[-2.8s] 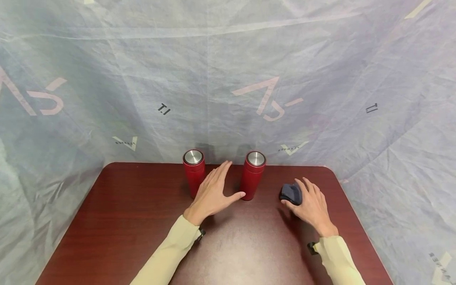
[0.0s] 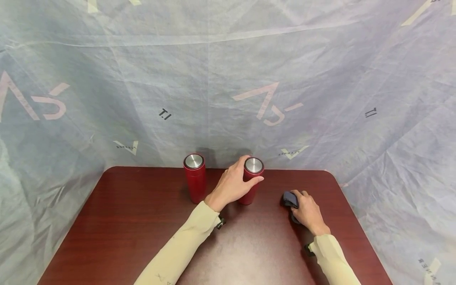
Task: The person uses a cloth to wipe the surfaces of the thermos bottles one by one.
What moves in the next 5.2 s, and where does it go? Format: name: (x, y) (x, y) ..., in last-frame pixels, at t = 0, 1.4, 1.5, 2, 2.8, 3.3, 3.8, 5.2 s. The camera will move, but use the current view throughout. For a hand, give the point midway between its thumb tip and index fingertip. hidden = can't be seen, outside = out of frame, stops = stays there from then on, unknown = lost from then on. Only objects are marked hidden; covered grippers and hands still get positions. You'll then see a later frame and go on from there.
red thermos bottle with silver top: (251, 181) (249, 188) (250, 189) (251, 191) (251, 192) (251, 192) (250, 189) (251, 188)
blue-gray cloth: (291, 202) (293, 203) (292, 201) (280, 194) (267, 191) (266, 190) (269, 192) (275, 201)
left hand: (257, 167) (247, 174) (247, 174) (246, 176) (248, 177) (247, 175) (246, 173) (245, 170)
right hand: (292, 200) (292, 198) (290, 196) (277, 187) (262, 182) (262, 183) (264, 185) (272, 195)

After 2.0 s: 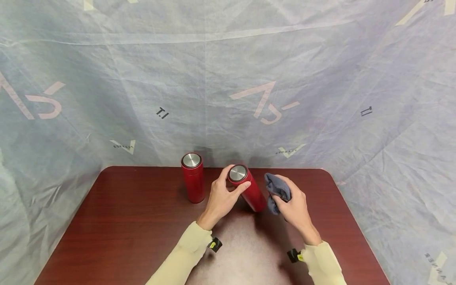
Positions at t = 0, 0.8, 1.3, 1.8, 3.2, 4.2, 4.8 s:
blue-gray cloth: (277, 192) (264, 188) (263, 188) (266, 190) (272, 199) (270, 196) (266, 191)
right hand: (274, 185) (259, 180) (259, 181) (262, 183) (269, 193) (267, 190) (263, 184)

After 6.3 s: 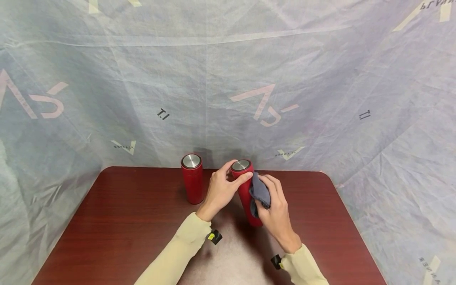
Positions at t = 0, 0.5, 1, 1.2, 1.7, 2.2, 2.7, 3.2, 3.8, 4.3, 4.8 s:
blue-gray cloth: (259, 193) (258, 196) (255, 201) (254, 203) (255, 208) (254, 212) (257, 221) (260, 229) (259, 228) (254, 218) (249, 206)
right hand: (259, 186) (255, 195) (251, 201) (249, 203) (249, 210) (249, 216) (249, 226) (248, 235) (246, 232) (243, 222) (240, 209)

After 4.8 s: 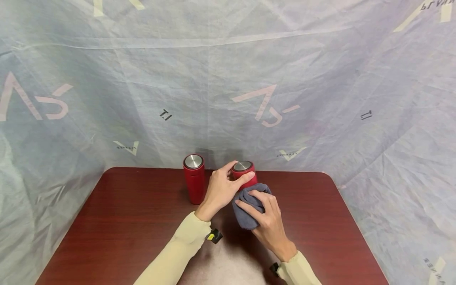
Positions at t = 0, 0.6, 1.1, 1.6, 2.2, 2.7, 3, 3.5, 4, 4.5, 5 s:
blue-gray cloth: (251, 205) (250, 202) (267, 199) (272, 192) (269, 183) (267, 179) (265, 177) (264, 180) (265, 182) (265, 186) (267, 199)
left hand: (250, 170) (248, 171) (248, 176) (251, 180) (248, 179) (249, 180) (252, 185) (254, 188) (256, 191) stops
right hand: (241, 208) (242, 203) (260, 200) (266, 185) (261, 173) (258, 169) (258, 169) (255, 173) (255, 177) (253, 179) (250, 182)

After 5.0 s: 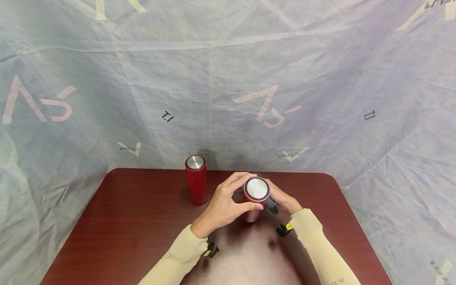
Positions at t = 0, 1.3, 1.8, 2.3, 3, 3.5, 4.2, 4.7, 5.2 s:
red thermos bottle with silver top: (254, 199) (254, 200) (254, 201) (254, 201) (250, 200) (250, 203) (251, 206) (251, 209) (252, 209)
blue-gray cloth: (269, 200) hidden hidden (268, 190) (268, 184) (272, 188) (280, 196) (253, 214) (244, 215)
left hand: (261, 193) (261, 194) (261, 194) (261, 196) (257, 190) (256, 185) (252, 178) (251, 175) (249, 173)

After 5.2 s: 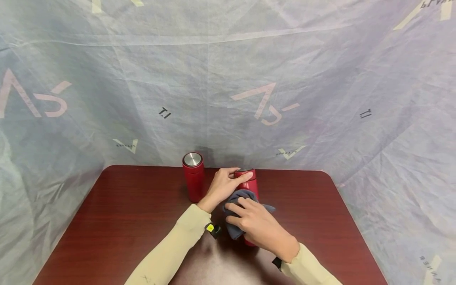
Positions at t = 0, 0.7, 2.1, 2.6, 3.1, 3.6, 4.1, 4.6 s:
blue-gray cloth: (242, 212) (241, 210) (248, 233) (250, 241) (248, 238) (243, 227) (240, 219) (241, 217)
left hand: (246, 171) (247, 172) (247, 176) (245, 174) (247, 175) stops
right hand: (236, 224) (235, 217) (240, 245) (241, 254) (238, 247) (235, 232) (232, 221) (235, 224)

